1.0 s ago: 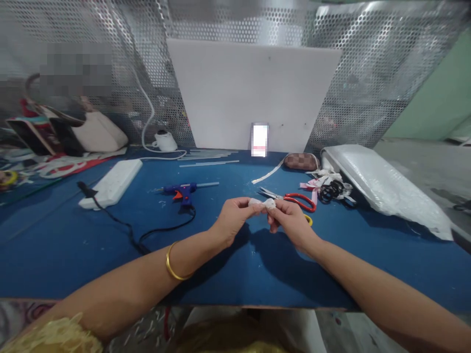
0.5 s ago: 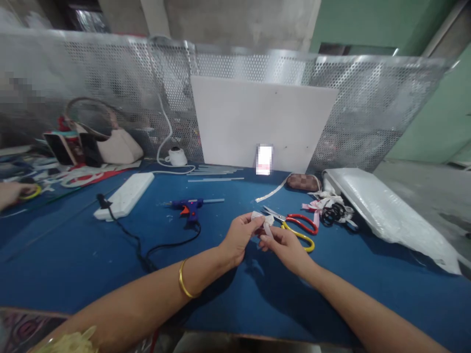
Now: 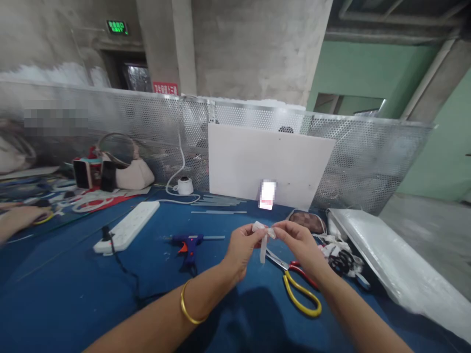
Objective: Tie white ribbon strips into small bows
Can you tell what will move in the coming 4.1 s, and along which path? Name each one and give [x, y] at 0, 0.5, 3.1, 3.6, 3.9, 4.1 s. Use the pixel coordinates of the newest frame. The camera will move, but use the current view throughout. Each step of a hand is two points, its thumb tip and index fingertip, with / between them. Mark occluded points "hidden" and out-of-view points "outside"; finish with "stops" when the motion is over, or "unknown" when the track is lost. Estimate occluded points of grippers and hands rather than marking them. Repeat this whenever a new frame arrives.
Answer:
white ribbon bow: [264, 234] [264, 234] [276, 225] [272, 229] stops
left hand: [270, 230]/[268, 231] [269, 232]/[269, 233] [198, 251]/[221, 245] unknown
right hand: [275, 230]/[272, 234] [273, 231]/[271, 233] [282, 224]/[281, 232] [277, 228]/[277, 235] [275, 229]/[276, 237] [279, 223]/[278, 226]

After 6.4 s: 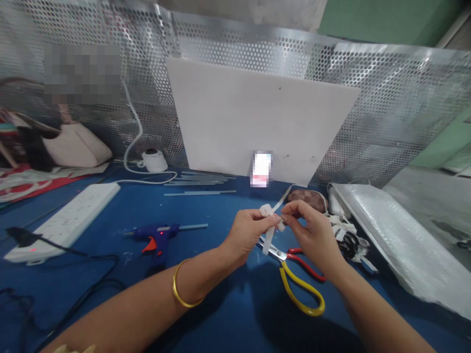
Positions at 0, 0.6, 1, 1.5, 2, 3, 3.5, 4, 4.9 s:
white ribbon bow: [272, 220] [271, 222] [278, 221] [278, 227] [284, 228] [278, 227] [275, 222] [276, 218] [272, 216]
left hand: [282, 216]/[282, 223] [283, 218]/[281, 226] [283, 217]/[282, 222] [285, 229]/[283, 237] [288, 227]/[286, 235] [283, 224]/[277, 234] [282, 223]/[278, 228] [277, 212]/[278, 218] [277, 209]/[274, 216]
right hand: [286, 216]/[284, 218] [286, 210]/[282, 210] [286, 212]/[284, 220] [280, 216]/[280, 223] [283, 214]/[284, 222] [283, 215]/[284, 223] [281, 211]/[278, 220] [281, 210]/[283, 218] [272, 220]/[273, 223]

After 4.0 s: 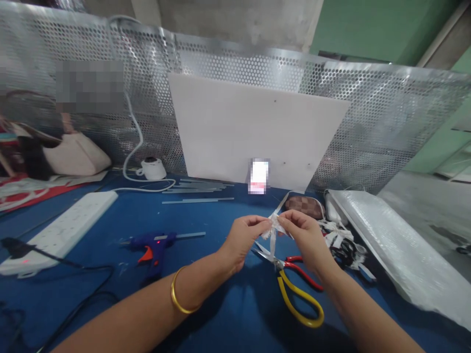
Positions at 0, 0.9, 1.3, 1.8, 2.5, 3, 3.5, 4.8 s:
left hand: [274, 219]/[275, 226] [273, 217]/[271, 224] [277, 219]/[274, 227] [276, 218]/[270, 226] [273, 216]/[269, 225] [269, 209]/[273, 220] [272, 218]/[269, 226] [274, 219]/[270, 225]
right hand: [278, 217]/[280, 225] [269, 228]/[270, 231] [267, 232]/[270, 243] [268, 228]/[270, 239] [268, 227]/[275, 246] [273, 221]/[277, 239] [275, 220]/[274, 226] [280, 216]/[277, 219]

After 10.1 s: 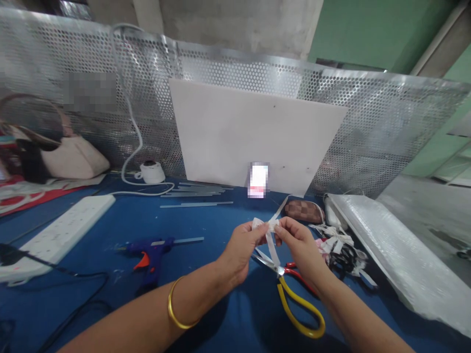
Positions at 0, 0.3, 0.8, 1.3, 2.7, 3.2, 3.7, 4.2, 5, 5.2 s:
right hand: [275, 227]/[278, 237] [275, 225]/[276, 231] [276, 223]/[277, 231] [267, 233]/[267, 243] [274, 226]/[275, 236] [265, 232]/[265, 250] [268, 243]/[269, 254] [268, 248]/[268, 257] [269, 238]/[265, 250] [269, 240]/[264, 248]

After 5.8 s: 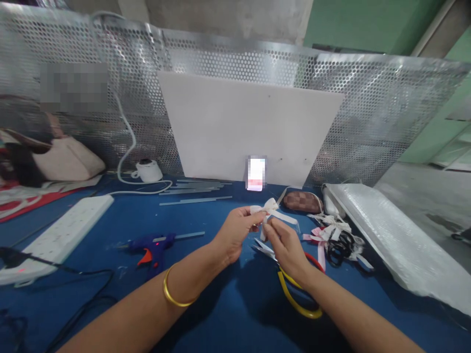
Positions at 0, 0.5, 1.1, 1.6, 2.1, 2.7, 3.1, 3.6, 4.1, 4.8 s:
white ribbon bow: [269, 212] [270, 220] [269, 217] [267, 218] [264, 221] [270, 218] [270, 218] [273, 217] [271, 217] [271, 222]
left hand: [272, 215]/[270, 219] [276, 220]/[275, 223] [267, 207]/[269, 215] [262, 211]/[265, 213] [266, 214]/[266, 215] [268, 214]/[269, 218] [267, 207]/[269, 217] [271, 214]/[271, 219] [268, 214]/[265, 223] [272, 213]/[268, 229]
right hand: [270, 224]/[269, 238] [275, 216]/[277, 221] [277, 212]/[278, 220] [275, 215]/[276, 221] [270, 219]/[272, 226] [276, 213]/[276, 220] [276, 215]/[278, 222] [276, 214]/[275, 219] [276, 216]/[274, 219] [270, 217]/[272, 227]

